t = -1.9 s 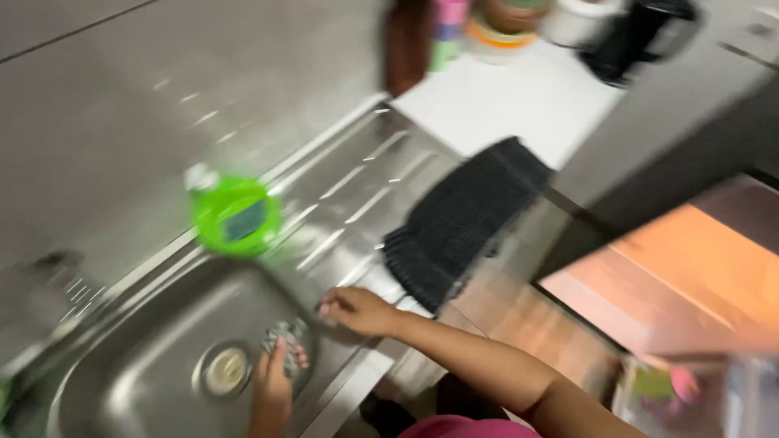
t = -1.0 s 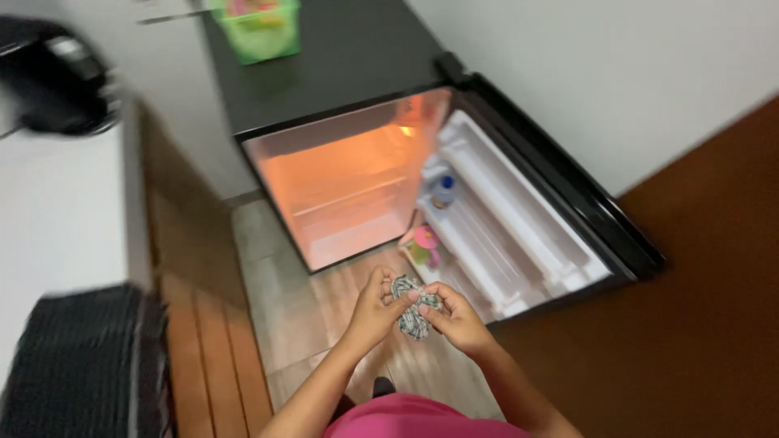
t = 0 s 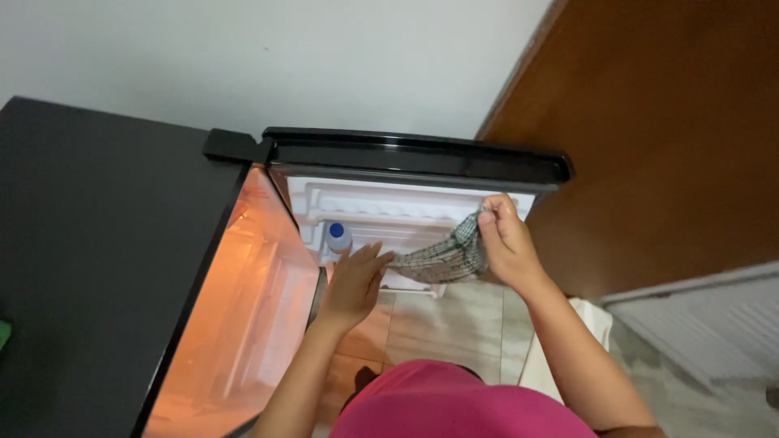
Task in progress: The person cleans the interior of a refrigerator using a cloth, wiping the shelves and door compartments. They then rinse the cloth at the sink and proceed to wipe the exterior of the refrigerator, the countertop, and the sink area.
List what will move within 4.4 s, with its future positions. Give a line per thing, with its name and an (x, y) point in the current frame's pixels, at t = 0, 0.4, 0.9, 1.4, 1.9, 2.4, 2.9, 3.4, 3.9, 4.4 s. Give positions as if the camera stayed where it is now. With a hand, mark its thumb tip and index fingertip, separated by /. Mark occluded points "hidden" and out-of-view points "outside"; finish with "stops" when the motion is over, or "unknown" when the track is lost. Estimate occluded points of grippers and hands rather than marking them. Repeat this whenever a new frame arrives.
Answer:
green and white checked cloth: (442, 258) (498, 250) (486, 165) (403, 167) (510, 166) (548, 162) (397, 157) (410, 158) (441, 181) (369, 179)
black mini fridge door: (408, 207) (408, 207) (408, 207) (408, 207) (408, 207) (408, 207) (412, 215) (399, 216) (409, 217) (389, 232)
left hand: (382, 266)/(387, 251) (406, 266)/(412, 262) (432, 155)/(430, 136) (372, 175)/(349, 151) (498, 185)/(469, 149) (547, 159)/(527, 136) (380, 141)/(360, 136) (395, 139)/(372, 131) (469, 176)/(454, 163) (392, 206)/(367, 181)
right hand: (485, 216)/(485, 209) (581, 213)/(578, 212) (536, 185)/(557, 144) (417, 198)/(415, 159) (524, 197)/(527, 160) (559, 182)/(572, 152) (409, 159)/(417, 148) (429, 159)/(435, 152) (474, 196)/(474, 184) (373, 165)/(369, 155)

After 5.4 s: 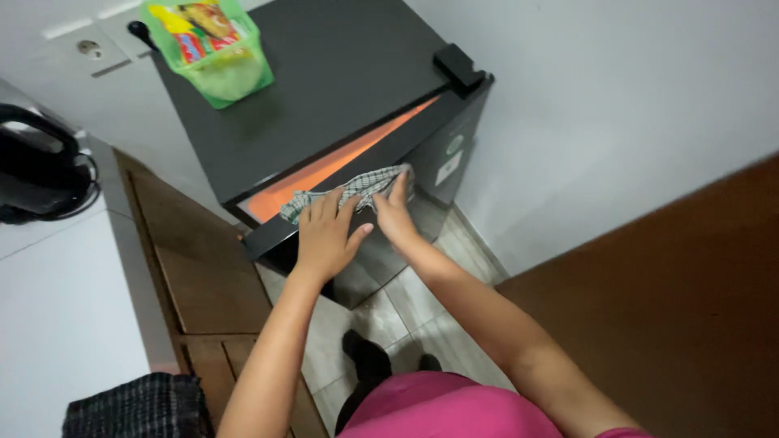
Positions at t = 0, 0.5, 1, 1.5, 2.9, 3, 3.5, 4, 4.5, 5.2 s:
green and white checked cloth: (355, 191) (303, 183) (201, 168) (261, 147) (346, 212) (406, 187) (446, 187) (476, 111) (275, 130) (295, 97)
black mini fridge door: (383, 201) (370, 184) (367, 204) stops
left hand: (369, 230)/(356, 197) (301, 245)/(281, 217) (212, 240)/(192, 221) (215, 230)/(199, 204) (278, 229)/(273, 208) (292, 226)/(287, 206) (342, 233)/(334, 219) (339, 247)/(326, 234) (261, 330)/(246, 321) (201, 327)/(183, 320)
right hand: (374, 192)/(404, 167) (289, 201)/(292, 175) (185, 203)/(173, 179) (234, 152)/(259, 114) (324, 252)/(335, 225) (367, 215)/(383, 191) (458, 184)/(431, 188) (436, 139)/(451, 112) (280, 170)/(261, 157) (267, 131)/(261, 110)

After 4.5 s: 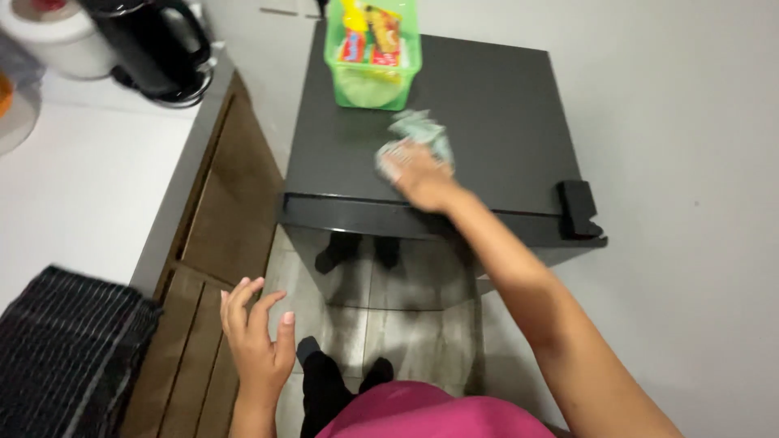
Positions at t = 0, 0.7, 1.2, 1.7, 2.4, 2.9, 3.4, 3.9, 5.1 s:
green and white checked cloth: (414, 146) (447, 128) (329, 124) (523, 156) (516, 120) (461, 136) (448, 122) (434, 66) (551, 115)
left hand: (290, 312)/(282, 294) (245, 270)/(236, 254) (231, 236)/(229, 222) (280, 211)/(283, 196) (380, 184)/(377, 168) (396, 174)/(389, 161) (416, 166)/(407, 153) (407, 177)/(400, 160) (470, 166)/(466, 150)
right hand: (393, 180)/(385, 159) (403, 140)/(410, 120) (303, 156)/(300, 137) (474, 159)/(487, 141) (494, 135)/(498, 113) (459, 156)/(446, 132) (437, 145)/(427, 121) (414, 82)/(413, 60) (548, 117)/(556, 101)

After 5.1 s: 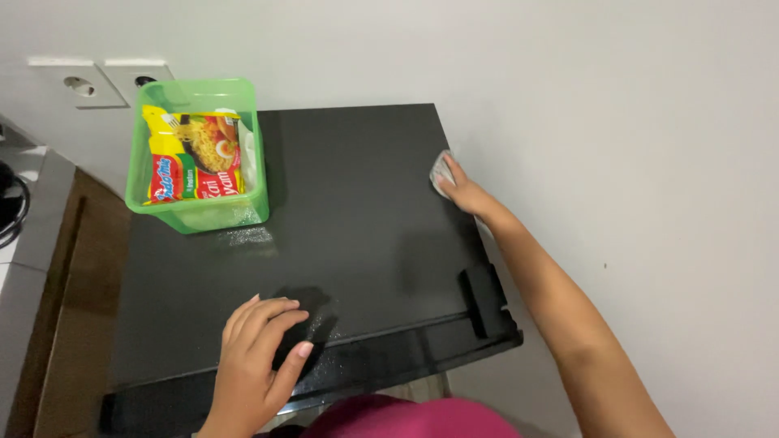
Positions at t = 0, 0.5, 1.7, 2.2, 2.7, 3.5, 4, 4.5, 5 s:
green and white checked cloth: (442, 173) (432, 224) (107, 372) outside (171, 398) (157, 400) (412, 381) (396, 370) (299, 329)
left hand: (308, 343)/(302, 316) (299, 371)/(291, 343) outside outside outside outside outside outside outside
right hand: (438, 178)/(445, 154) (395, 255)/(392, 221) (102, 405)/(96, 389) outside (201, 425)/(186, 412) outside/(142, 431) (372, 391)/(392, 374) (344, 383)/(370, 345) (266, 365)/(271, 317)

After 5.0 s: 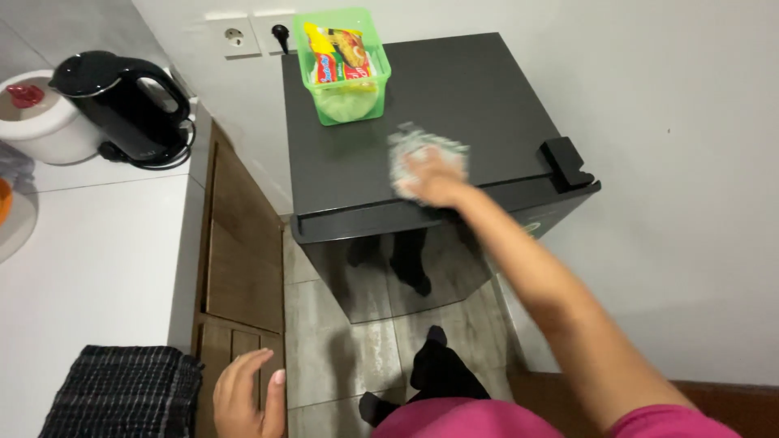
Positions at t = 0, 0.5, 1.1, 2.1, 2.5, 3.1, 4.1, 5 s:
green and white checked cloth: (426, 161) (356, 217) (585, 196) (482, 243) (347, 277) (327, 232) (277, 175) (391, 140)
left hand: (280, 372)/(269, 355) (317, 340)/(309, 325) (342, 328)/(334, 316) (353, 327)/(343, 309) (270, 364)/(258, 348) (209, 381)/(194, 368) (229, 288)/(216, 276) (292, 170)/(282, 156)
right hand: (403, 188)/(402, 156) (363, 239)/(353, 224) (542, 210)/(579, 197) (494, 243)/(468, 237) (356, 294)/(355, 279) (336, 259)/(344, 242) (260, 180)/(248, 156) (381, 144)/(383, 105)

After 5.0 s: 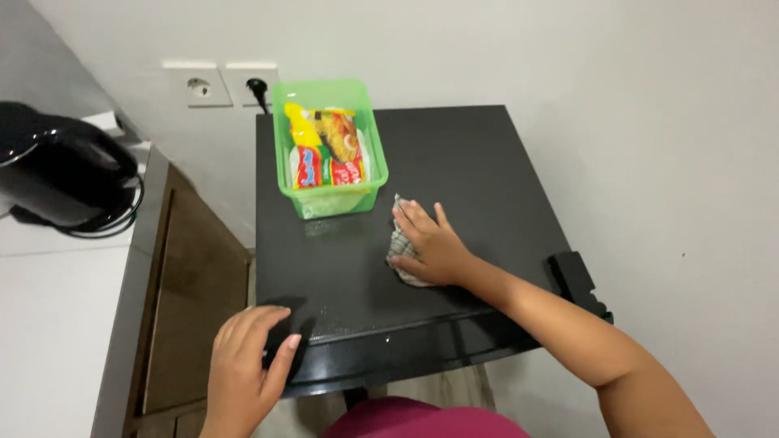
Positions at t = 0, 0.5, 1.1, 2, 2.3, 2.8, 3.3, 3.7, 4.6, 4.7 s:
green and white checked cloth: (408, 247) (456, 139) (369, 282) outside outside (69, 294) (33, 116) (48, 124) (178, 159) (180, 156)
left hand: (291, 336)/(281, 313) (289, 333)/(279, 312) (202, 374)/(190, 353) outside outside outside (35, 173)/(12, 157) (84, 168)/(46, 141) (105, 163)/(58, 123) (106, 162)/(58, 121)
right hand: (397, 252)/(403, 204) (453, 130)/(472, 112) (365, 285)/(356, 247) outside (12, 352)/outside (72, 315)/(58, 310) (47, 131)/(33, 119) (64, 138)/(47, 124) (174, 152)/(184, 143) (173, 148)/(182, 140)

